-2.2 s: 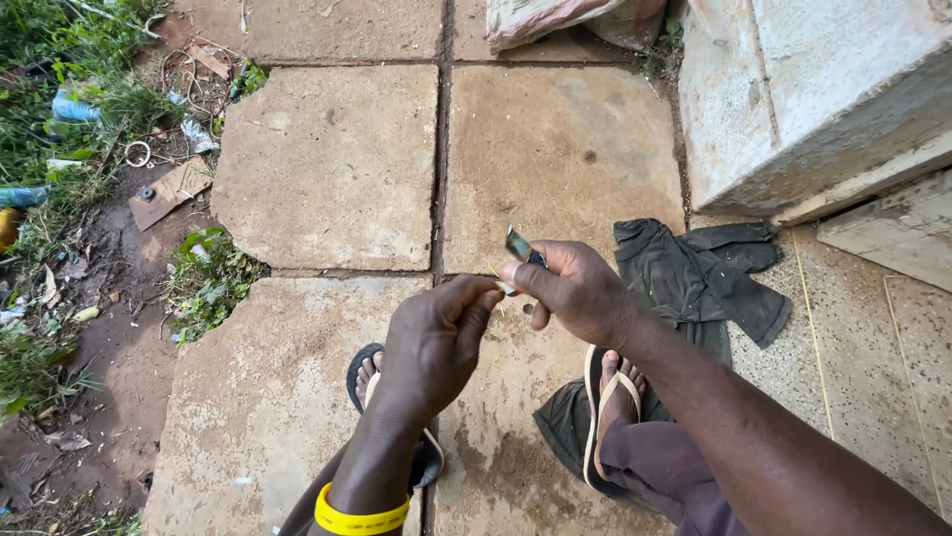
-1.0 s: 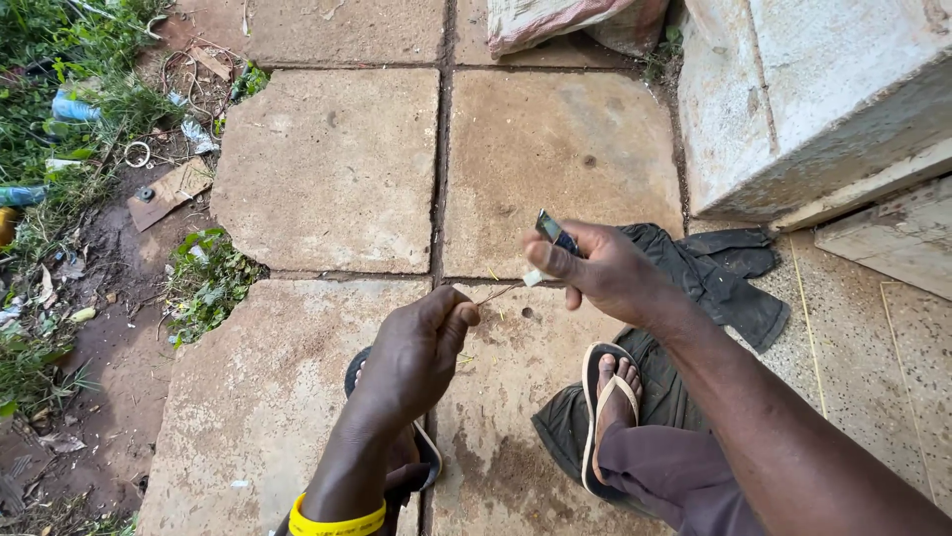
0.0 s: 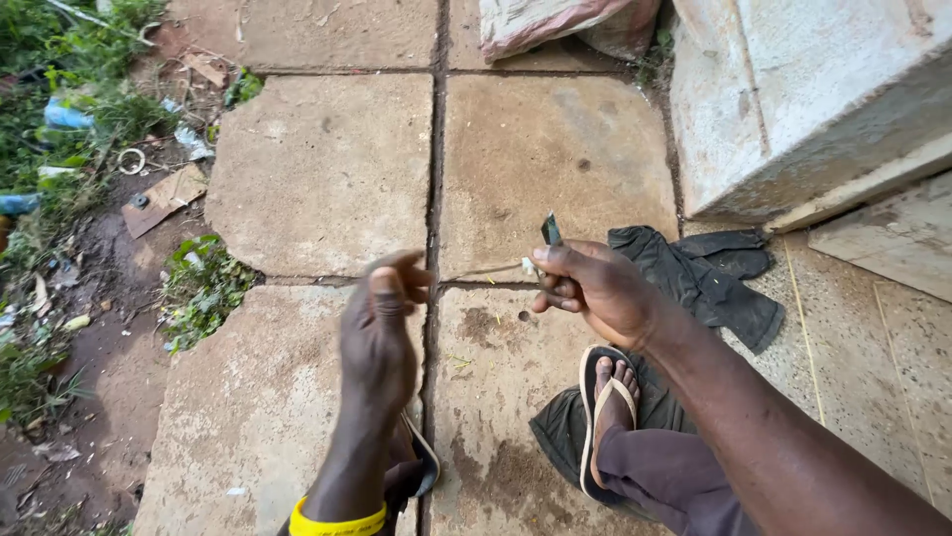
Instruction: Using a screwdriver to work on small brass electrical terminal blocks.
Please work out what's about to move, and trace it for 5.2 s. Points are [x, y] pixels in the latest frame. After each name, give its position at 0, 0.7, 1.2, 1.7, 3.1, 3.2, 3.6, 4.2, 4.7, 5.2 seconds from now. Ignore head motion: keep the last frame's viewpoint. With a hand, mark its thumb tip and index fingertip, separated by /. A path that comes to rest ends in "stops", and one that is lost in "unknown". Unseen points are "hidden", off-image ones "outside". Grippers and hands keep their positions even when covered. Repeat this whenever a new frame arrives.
small dark-handled blade: [552, 234] [540, 242] [541, 263] [552, 276] [559, 225] [568, 219] [584, 209] [591, 215] [547, 260] [547, 275]
small white and brass terminal block: [530, 266] [526, 284] [519, 295] [531, 285] hidden hidden hidden hidden [523, 269] [515, 282]
short brown wire: [488, 270] [504, 293] [491, 305] [499, 294] [505, 272] [504, 256] [517, 247] [519, 246] [499, 270] [485, 277]
left hand: [387, 277]/[409, 258] [490, 316]/[490, 295] [445, 285]/[481, 295] [473, 296]/[490, 335] [478, 289]/[477, 300] [465, 286]/[462, 283] [430, 507]/[438, 478] [476, 266]/[458, 237] [491, 270]/[493, 283] [472, 252]/[484, 300]
right hand: [542, 251]/[559, 275] [541, 270]/[537, 288] [532, 283]/[534, 301] [525, 313]/[508, 282] [540, 251]/[540, 274] [544, 246]/[547, 272] [552, 233]/[555, 257] [560, 229]/[556, 250] [515, 282]/[506, 278] [507, 301]/[524, 303]

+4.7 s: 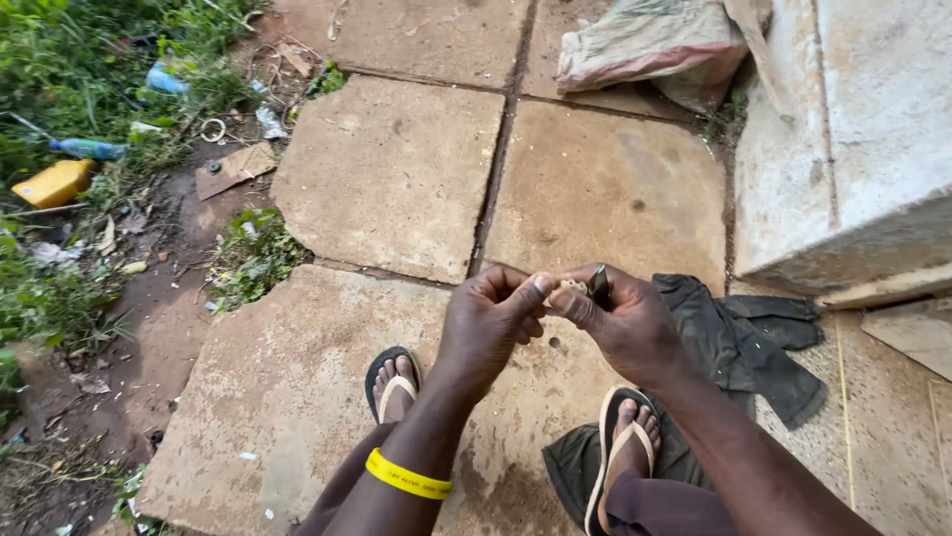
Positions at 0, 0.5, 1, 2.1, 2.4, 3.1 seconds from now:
small dark-handled blade: [598, 281] [595, 297] [583, 305] [576, 281] [553, 312] [588, 303]
small white and brass terminal block: [573, 286] [562, 297] [548, 298] [544, 307] [536, 301] hidden
short brown wire: [550, 283] [535, 287] [524, 284] [516, 292] [504, 288] [512, 263]
left hand: [544, 280]/[542, 293] [528, 260]/[529, 308] [522, 257]/[522, 294] [508, 262]/[507, 308] [494, 257]/[499, 304] [484, 258]/[517, 257]
right hand: [564, 296]/[554, 292] [552, 313]/[566, 320] [550, 317]/[556, 289] [561, 289]/[543, 325] [521, 318]/[533, 292] [553, 291]/[562, 288]

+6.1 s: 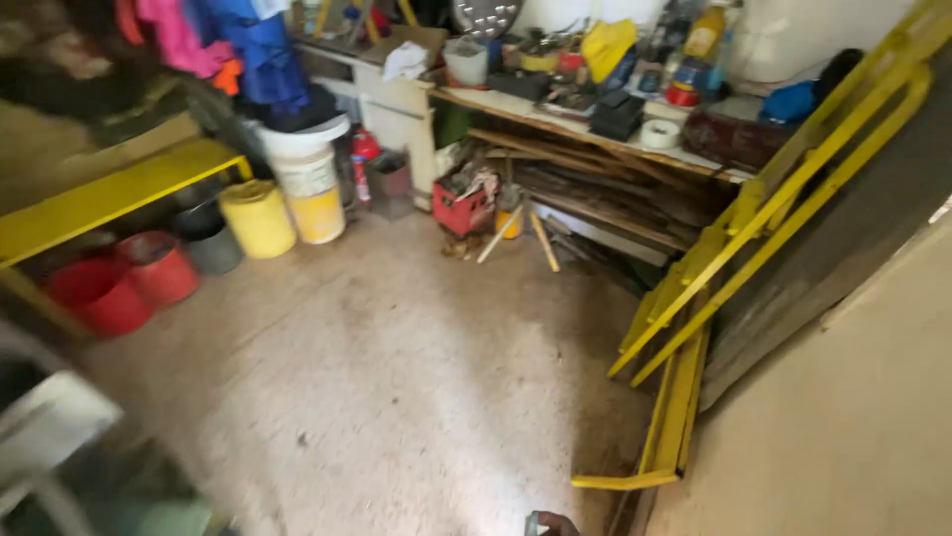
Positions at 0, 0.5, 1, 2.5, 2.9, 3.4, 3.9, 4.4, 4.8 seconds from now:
small dark-handled blade: hidden [518, 448] [544, 407] hidden hidden hidden hidden hidden hidden
small white and brass terminal block: hidden hidden hidden [584, 224] [580, 201] [601, 180] [583, 227] [604, 260] [597, 297]
short brown wire: hidden hidden [357, 422] [551, 174] [554, 148] [576, 119] [550, 176] [571, 222] [562, 264]
clear-handled tester screwdriver: hidden hidden hidden hidden hidden hidden [639, 155] [685, 272] [670, 264]

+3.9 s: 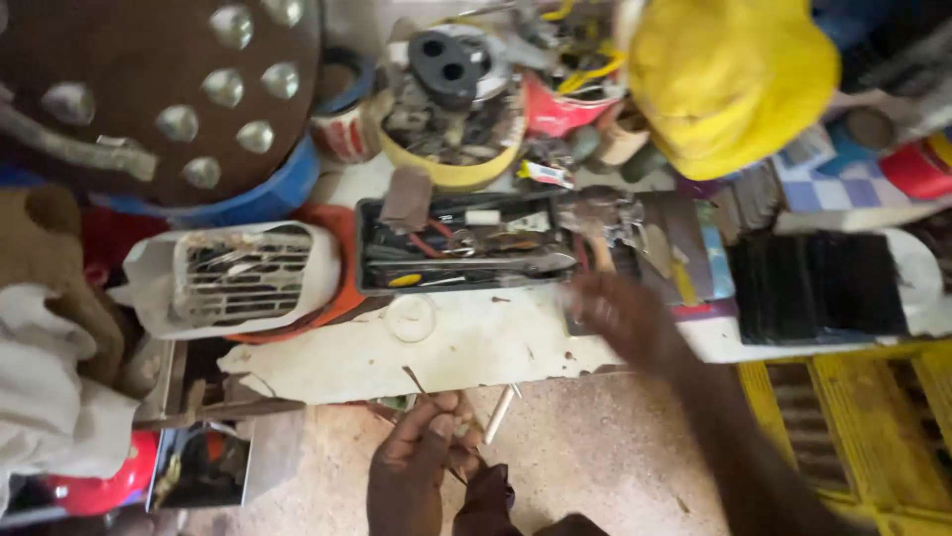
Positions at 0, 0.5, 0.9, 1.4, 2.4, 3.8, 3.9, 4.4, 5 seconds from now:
small white and brass terminal block: [460, 427] [504, 436] [519, 456] [528, 471] [485, 440] [389, 486] [390, 492] [393, 455] [393, 464]
short brown wire: [419, 387] [471, 398] [488, 421] [503, 433] [458, 417] [366, 463] [368, 468] [368, 441] [372, 452]
clear-handled tester screwdriver: [544, 286] [635, 400] [599, 409] [609, 426] [577, 432] [363, 462] [372, 467] [366, 467] [371, 500]
left hand: [446, 424]/[455, 401] [484, 426]/[500, 407] [503, 454]/[521, 437] [513, 460]/[527, 449] [469, 428]/[480, 425] [376, 481]/[394, 470] [370, 487]/[387, 476] [382, 461]/[397, 446] [381, 462]/[391, 459]
right hand: [575, 309]/[576, 287] [678, 375]/[651, 381] [629, 379]/[609, 385] [630, 406]/[621, 408] [589, 441]/[592, 423] [360, 473]/[355, 439] [369, 477]/[369, 451] [368, 471]/[360, 453] [381, 504]/[361, 490]

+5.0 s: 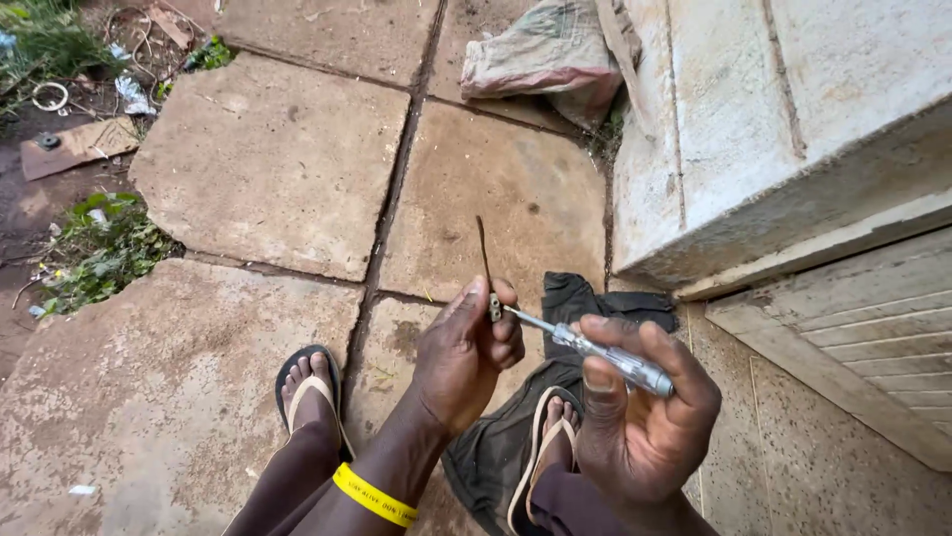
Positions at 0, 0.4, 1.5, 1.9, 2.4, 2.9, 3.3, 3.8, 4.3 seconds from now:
short brown wire: [485, 256] [492, 261] [508, 255] [501, 248] [515, 274] [524, 283] [521, 289] stops
clear-handled tester screwdriver: [591, 350] [593, 353] [576, 339] [568, 332] [562, 344] [533, 360] [521, 348] [535, 348] [510, 340]
left hand: [472, 281]/[507, 300] [480, 287]/[516, 305] [489, 283]/[517, 305] [480, 277]/[501, 299] [487, 291]/[495, 314] [498, 301]/[501, 325] [496, 301]/[493, 325] [485, 294]/[487, 321] [492, 302]/[485, 321]
right hand: [592, 372]/[654, 336] [595, 372]/[650, 339] [587, 339]/[596, 340] [580, 342]/[575, 330] [579, 357]/[566, 340] [555, 354]/[514, 383] [531, 365]/[519, 377] [526, 364]/[528, 331] [518, 350]/[524, 377]

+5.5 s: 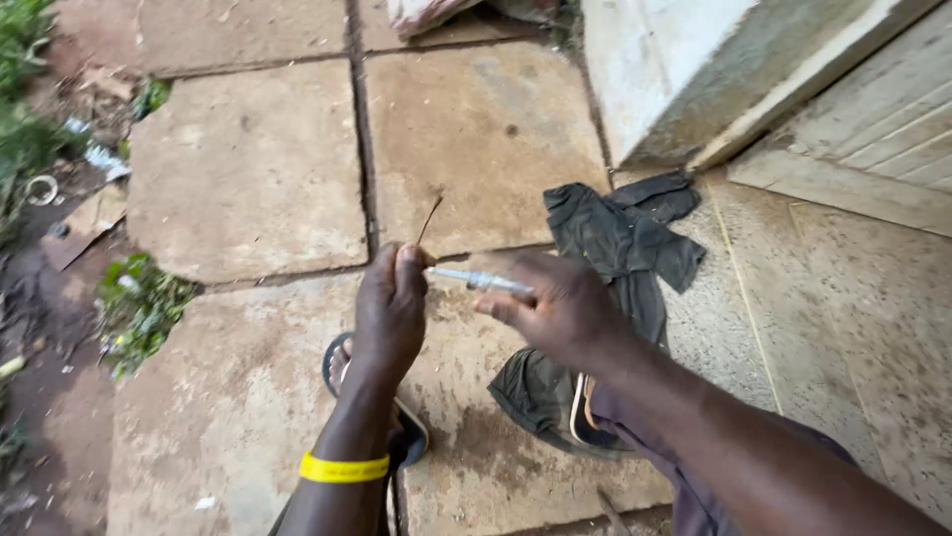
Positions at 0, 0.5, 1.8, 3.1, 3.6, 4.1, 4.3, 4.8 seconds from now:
small white and brass terminal block: hidden hidden hidden [466, 267] [471, 280] [447, 276] [456, 274] hidden
short brown wire: [428, 220] [433, 218] [421, 213] [530, 218] [524, 233] [522, 232] [510, 235] [497, 249]
clear-handled tester screwdriver: [480, 280] [468, 272] [468, 271] [591, 187] [579, 192] [573, 192] [554, 201] [539, 209]
left hand: [408, 244]/[427, 265] [414, 243]/[432, 265] [404, 245]/[427, 264] [462, 275]/[479, 275] [468, 286]/[486, 270] [442, 283]/[464, 266] [467, 275]/[481, 266] [470, 271]/[482, 284]
right hand: [477, 305]/[472, 263] [478, 290]/[482, 263] [471, 285]/[475, 263] [546, 212]/[540, 209] [544, 222]/[532, 221] [536, 219]/[528, 221] [521, 224]/[517, 227] [508, 234]/[506, 244]

